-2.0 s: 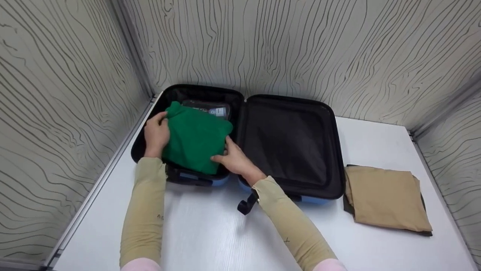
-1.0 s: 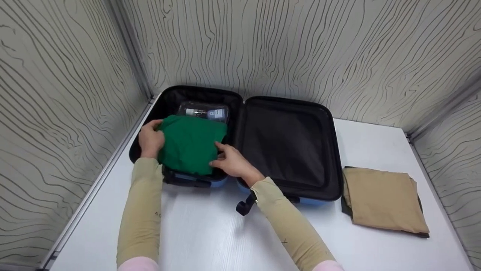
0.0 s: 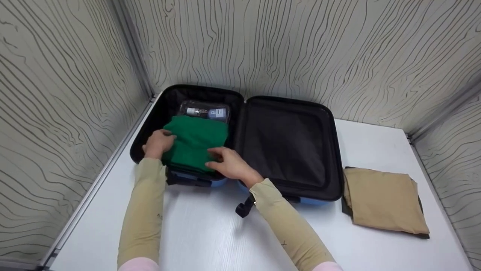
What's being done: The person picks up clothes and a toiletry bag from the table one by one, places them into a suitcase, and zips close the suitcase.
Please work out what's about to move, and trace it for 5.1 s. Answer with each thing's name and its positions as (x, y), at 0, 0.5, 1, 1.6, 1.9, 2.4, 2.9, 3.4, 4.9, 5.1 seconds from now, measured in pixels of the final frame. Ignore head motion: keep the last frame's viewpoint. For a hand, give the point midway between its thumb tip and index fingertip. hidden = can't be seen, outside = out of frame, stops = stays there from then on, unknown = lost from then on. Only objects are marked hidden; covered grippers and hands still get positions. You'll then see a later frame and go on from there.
left hand: (179, 141) (189, 133) (195, 127) (203, 126) (211, 128) (226, 130) (238, 132) (247, 134) (303, 138) (308, 137)
right hand: (212, 163) (218, 153) (230, 145) (251, 139) (259, 138) (272, 139) (288, 138) (308, 140) unknown

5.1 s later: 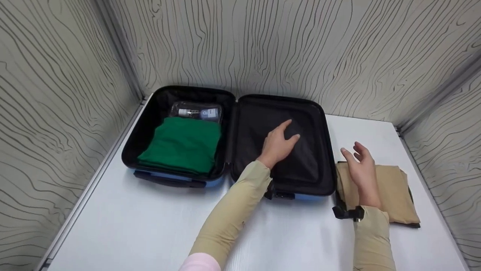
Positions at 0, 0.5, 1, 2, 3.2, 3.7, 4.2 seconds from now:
left hand: (300, 133) (321, 137) (338, 151) (367, 178) (358, 210) stops
right hand: (357, 151) (367, 158) (377, 164) (397, 174) unknown

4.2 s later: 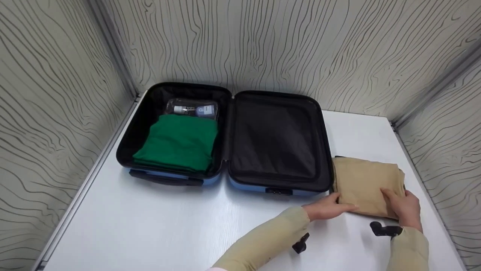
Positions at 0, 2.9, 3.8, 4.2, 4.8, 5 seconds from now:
folded tan garment: (368, 187) (376, 160) (356, 152) (340, 148) (323, 142) hidden
left hand: (354, 206) (347, 165) (326, 145) (311, 137) (298, 128) unknown
right hand: (398, 195) (408, 149) (388, 144) (377, 140) (361, 136) unknown

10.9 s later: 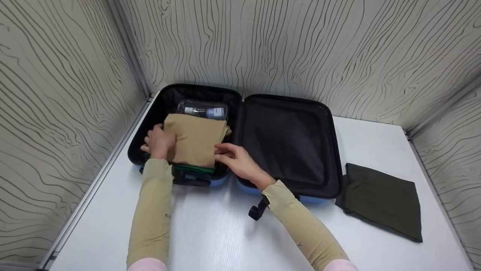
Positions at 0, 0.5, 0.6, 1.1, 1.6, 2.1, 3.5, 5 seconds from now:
left hand: (172, 136) (178, 130) (179, 128) (187, 122) (200, 116) (224, 118) (275, 131) (308, 146)
right hand: (221, 158) (236, 146) (241, 144) (261, 140) (280, 138) (297, 139) (350, 145) unknown

